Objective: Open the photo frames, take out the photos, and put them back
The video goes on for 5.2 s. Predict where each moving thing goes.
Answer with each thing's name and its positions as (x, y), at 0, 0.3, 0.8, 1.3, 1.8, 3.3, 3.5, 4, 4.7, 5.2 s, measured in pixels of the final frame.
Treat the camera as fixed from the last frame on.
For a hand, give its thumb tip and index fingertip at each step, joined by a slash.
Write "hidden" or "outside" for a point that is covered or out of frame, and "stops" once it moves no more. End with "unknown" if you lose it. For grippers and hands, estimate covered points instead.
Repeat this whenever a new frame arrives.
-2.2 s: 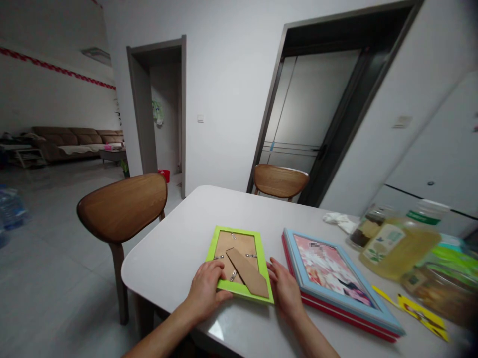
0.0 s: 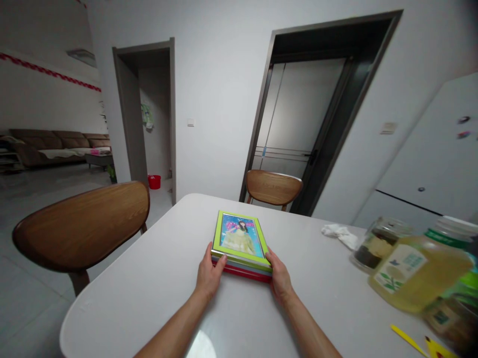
green photo frame: (240, 238) (241, 242) (243, 252) (243, 252) (243, 252) (234, 342) (235, 340) (236, 334) outside outside
green frame's brown backing board: hidden hidden hidden hidden hidden (234, 335) (234, 338) (236, 336) (239, 352) (237, 351)
photo of woman in pale dress: (240, 236) (240, 241) (246, 265) stops
light blue photo frame: (240, 265) (241, 268) hidden hidden hidden (240, 244) (240, 244) (239, 236) stops
pink photo of person in white: (343, 313) (343, 313) (343, 313) (343, 313) (343, 313) (343, 313) (343, 313) (238, 234) stops
stack of red photo frames: (241, 272) (242, 275) (244, 286) (244, 286) (244, 286) (244, 286) (244, 286) (239, 262) (237, 266) (237, 266)
left hand: (224, 256)/(214, 242) (223, 263)/(212, 247) (233, 273)/(218, 241) (270, 263)/(242, 221) (214, 227)/(229, 265) outside (217, 280)/(209, 261) (216, 245)/(213, 239) (201, 350)/(203, 299) (199, 356)/(204, 302)
right hand: (266, 252)/(261, 242) (275, 258)/(270, 249) (268, 280)/(279, 244) (285, 267)/(271, 228) (243, 243)/(247, 264) (272, 304)/(270, 277) (265, 277)/(264, 255) (260, 265)/(259, 245) (271, 348)/(261, 320) (248, 330)/(242, 315)

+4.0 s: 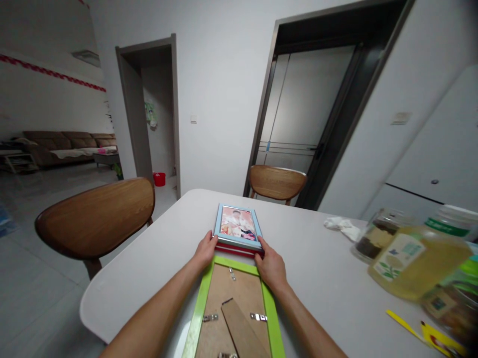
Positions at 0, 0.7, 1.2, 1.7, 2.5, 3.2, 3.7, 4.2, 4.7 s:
green photo frame: (235, 313) (236, 331) (235, 335) (235, 335) (235, 335) (235, 335) (235, 335) (246, 317) (260, 322)
green frame's brown backing board: (235, 314) (236, 326) (234, 324) (234, 324) (234, 324) (235, 319) (241, 311) (171, 295) (153, 305)
photo of woman in pale dress: (237, 241) (237, 241) (237, 241) (237, 241) (237, 241) (237, 241) (237, 241) (237, 241) (252, 351)
left hand: (217, 235)/(214, 230) (202, 322)/(204, 281) (200, 327)/(205, 284) (202, 330)/(206, 288) (204, 322)/(207, 284) (212, 320)/(208, 285) (220, 310)/(212, 284) (166, 283)/(170, 278) (198, 321)/(197, 283)
right hand: (258, 252)/(258, 235) (266, 323)/(258, 300) (244, 306)/(240, 295) (219, 292)/(215, 293) (231, 278)/(225, 271) (241, 329)/(242, 307) (249, 321)/(243, 300) (268, 305)/(271, 283) (288, 310)/(282, 282)

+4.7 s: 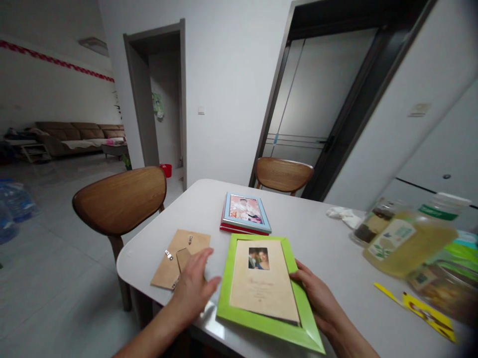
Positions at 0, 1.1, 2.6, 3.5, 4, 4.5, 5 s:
green photo frame: (264, 282) (263, 286) (255, 273) stops
green frame's brown backing board: (181, 259) (181, 259) (181, 259) (181, 259) (181, 264) (261, 280) (257, 270)
photo of woman in pale dress: (261, 277) (223, 272) (265, 283) (257, 280) (261, 281) hidden hidden
left hand: (215, 276)/(212, 250) (203, 295)/(209, 267) (245, 328)/(249, 299) (225, 323)/(231, 286) (164, 302)/(171, 280) (249, 314)/(250, 289) (253, 326)/(250, 293)
right hand: (289, 273)/(284, 255) (290, 277)/(290, 267) (281, 272)/(273, 260) (262, 271)/(266, 261) (191, 296)/(188, 275) (292, 313)/(282, 291) (273, 309)/(268, 290)

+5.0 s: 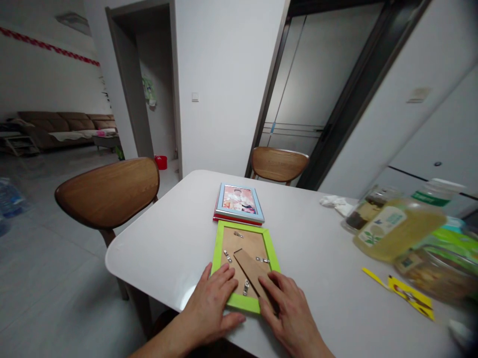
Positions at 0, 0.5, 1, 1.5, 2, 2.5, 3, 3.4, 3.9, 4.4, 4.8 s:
green photo frame: (247, 264) (247, 264) (247, 264) (247, 264) (247, 264) (247, 264) (236, 268) (267, 267) (337, 268) (333, 267) (323, 258)
green frame's brown backing board: (247, 262) (242, 261) (242, 261) (242, 261) (242, 261) (242, 261) (241, 267) (261, 261) hidden hidden hidden
photo of woman in pale dress: hidden hidden hidden hidden hidden hidden hidden hidden (316, 261) (325, 263) (311, 254)
left hand: (243, 316)/(241, 284) (240, 315)/(238, 294) (236, 314)/(236, 296) (233, 313)/(233, 294) (232, 311)/(232, 293) (231, 315)/(232, 294) (235, 321)/(232, 291) (247, 310)/(236, 298) (302, 275)/(279, 234) (297, 278)/(299, 257) (251, 243)/(243, 229)
right hand: (264, 298)/(259, 279) (265, 266)/(261, 264) (251, 299)/(240, 286) (248, 304)/(236, 292) (228, 264)/(221, 261) (237, 233)/(237, 236) (246, 223)/(248, 230) (285, 264)/(276, 261) (322, 266)/(324, 253) (348, 262)/(345, 256) (301, 238)/(299, 231)

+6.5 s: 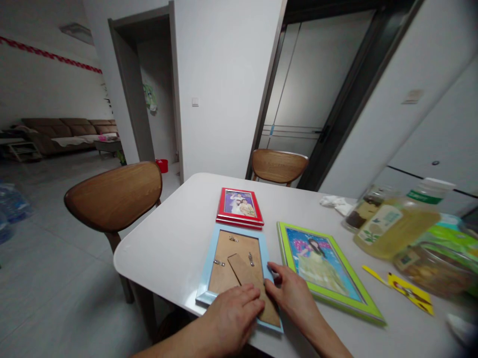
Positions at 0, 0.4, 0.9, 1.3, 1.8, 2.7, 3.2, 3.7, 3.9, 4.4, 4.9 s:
light blue photo frame: (239, 271) (239, 266) (239, 266) (239, 266) (239, 266) (243, 270) (255, 269) (244, 272) stops
blue frame's brown backing board: (238, 268) (238, 264) (238, 264) (238, 264) (237, 264) (183, 253) (169, 257) stops
pink photo of person in white: hidden hidden hidden hidden hidden (242, 265) (250, 260) (206, 248) (205, 256) (206, 258) (209, 241)
left hand: (252, 318)/(266, 300) (214, 281)/(217, 254) (211, 280)/(215, 254) (207, 280)/(215, 254) (219, 277)/(216, 254) (167, 253)/(165, 245) (243, 289)/(236, 251) (191, 253)/(194, 237) (183, 265)/(185, 252) (196, 292)/(208, 263) (201, 265)/(212, 244)
right hand: (269, 278)/(265, 263) (240, 293)/(232, 291) (226, 273)/(224, 270) (219, 253)/(219, 256) (245, 278)/(242, 262) (267, 269)/(265, 252) (271, 255)/(278, 234) (272, 263)/(274, 247) (271, 269)/(271, 257) (255, 266)/(252, 255) (223, 246)/(227, 229)

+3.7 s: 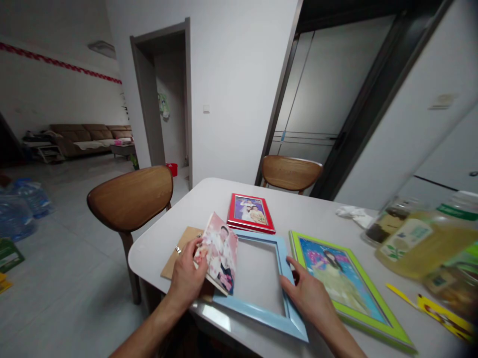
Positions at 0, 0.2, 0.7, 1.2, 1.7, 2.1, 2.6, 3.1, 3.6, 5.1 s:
blue frame's brown backing board: (185, 259) (185, 259) (185, 259) (185, 259) (185, 259) (185, 259) (185, 259) (185, 259) (185, 259) (179, 267)
pink photo of person in white: (218, 253) (216, 261) (217, 263) (221, 246) (266, 277) (262, 274) (262, 278) (259, 277) (258, 275) (257, 280)
left hand: (203, 256)/(206, 241) (195, 267)/(197, 255) (207, 296)/(219, 268) (213, 269)/(224, 248) (240, 272)/(231, 249) (243, 302)/(242, 272) (251, 306)/(244, 277) (254, 298)/(248, 282) (258, 302)/(250, 278) (175, 290)/(181, 266)
right hand: (285, 273)/(287, 256) (284, 279)/(283, 266) (267, 275)/(264, 263) (236, 252)/(239, 234) (279, 266)/(276, 248) (278, 261)/(270, 252) (277, 263)/(275, 259) (270, 265)/(274, 268) (273, 276)/(274, 282) (200, 287)/(195, 262)

